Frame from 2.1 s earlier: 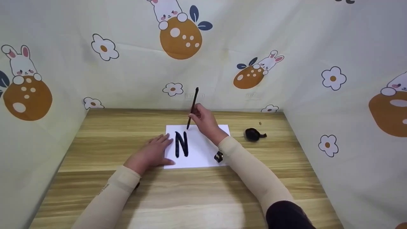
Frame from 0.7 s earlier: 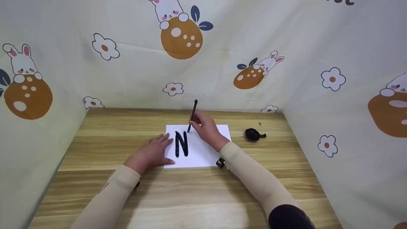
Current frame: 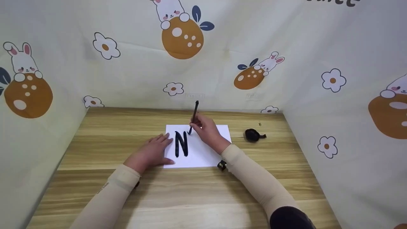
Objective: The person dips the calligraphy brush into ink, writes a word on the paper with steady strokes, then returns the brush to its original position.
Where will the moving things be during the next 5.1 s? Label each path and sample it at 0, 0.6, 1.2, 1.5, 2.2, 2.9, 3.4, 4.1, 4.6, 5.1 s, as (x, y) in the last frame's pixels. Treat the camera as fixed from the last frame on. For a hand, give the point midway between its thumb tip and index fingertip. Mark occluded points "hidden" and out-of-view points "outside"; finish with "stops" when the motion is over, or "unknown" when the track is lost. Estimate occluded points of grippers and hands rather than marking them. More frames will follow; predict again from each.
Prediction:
dark calligraphy brush: (194, 117) (195, 119) (197, 122) (197, 123) (198, 127) (199, 130) (199, 131) (200, 130) (201, 127) (200, 124)
right hand: (188, 125) (190, 127) (191, 130) (191, 133) (193, 137) (193, 140) (193, 141) (194, 141) (195, 137) (194, 133)

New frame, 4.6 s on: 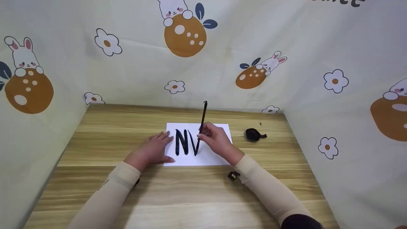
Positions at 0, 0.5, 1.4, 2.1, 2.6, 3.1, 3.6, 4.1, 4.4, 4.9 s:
dark calligraphy brush: (202, 126) (200, 122) (199, 113) (202, 109) (205, 108) (210, 110) (210, 112) (210, 113) (209, 114) (208, 116)
right hand: (196, 136) (195, 131) (195, 120) (197, 115) (199, 115) (203, 117) (204, 119) (203, 120) (203, 120) (202, 124)

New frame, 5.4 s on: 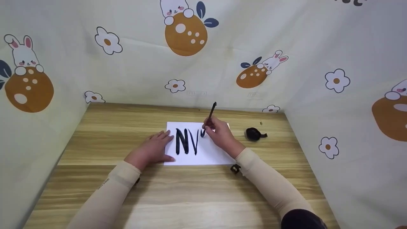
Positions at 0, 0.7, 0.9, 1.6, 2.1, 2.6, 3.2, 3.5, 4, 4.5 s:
dark calligraphy brush: (209, 118) (210, 124) (210, 126) (210, 131) (210, 132) (213, 129) (219, 122) (219, 121) stops
right hand: (202, 128) (203, 134) (203, 136) (203, 140) (203, 142) (205, 139) (210, 131) (211, 128) (211, 124) (209, 124)

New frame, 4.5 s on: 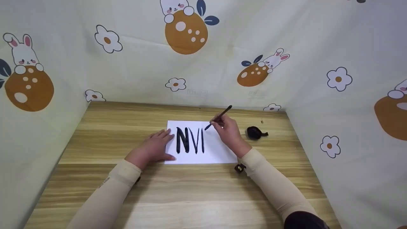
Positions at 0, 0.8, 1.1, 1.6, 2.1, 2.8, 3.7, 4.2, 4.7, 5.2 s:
dark calligraphy brush: (218, 118) (218, 122) (218, 122) (217, 124) (216, 125) (216, 126) (222, 118) stops
right hand: (210, 123) (210, 128) (210, 129) (209, 132) (208, 135) (209, 136) (213, 124) (212, 125) (213, 126) (215, 126)

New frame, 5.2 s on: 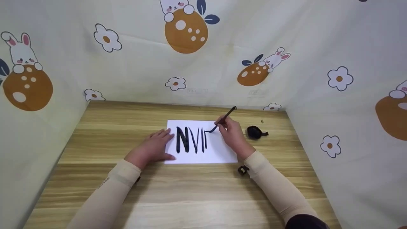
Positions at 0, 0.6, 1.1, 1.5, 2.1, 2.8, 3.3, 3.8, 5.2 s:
dark calligraphy brush: (223, 119) (224, 120) (224, 121) (223, 123) (220, 126) (215, 129) (214, 130) (213, 130) (224, 122)
right hand: (215, 126) (216, 127) (217, 129) (216, 131) (213, 135) (208, 138) (207, 138) (206, 139) (215, 130)

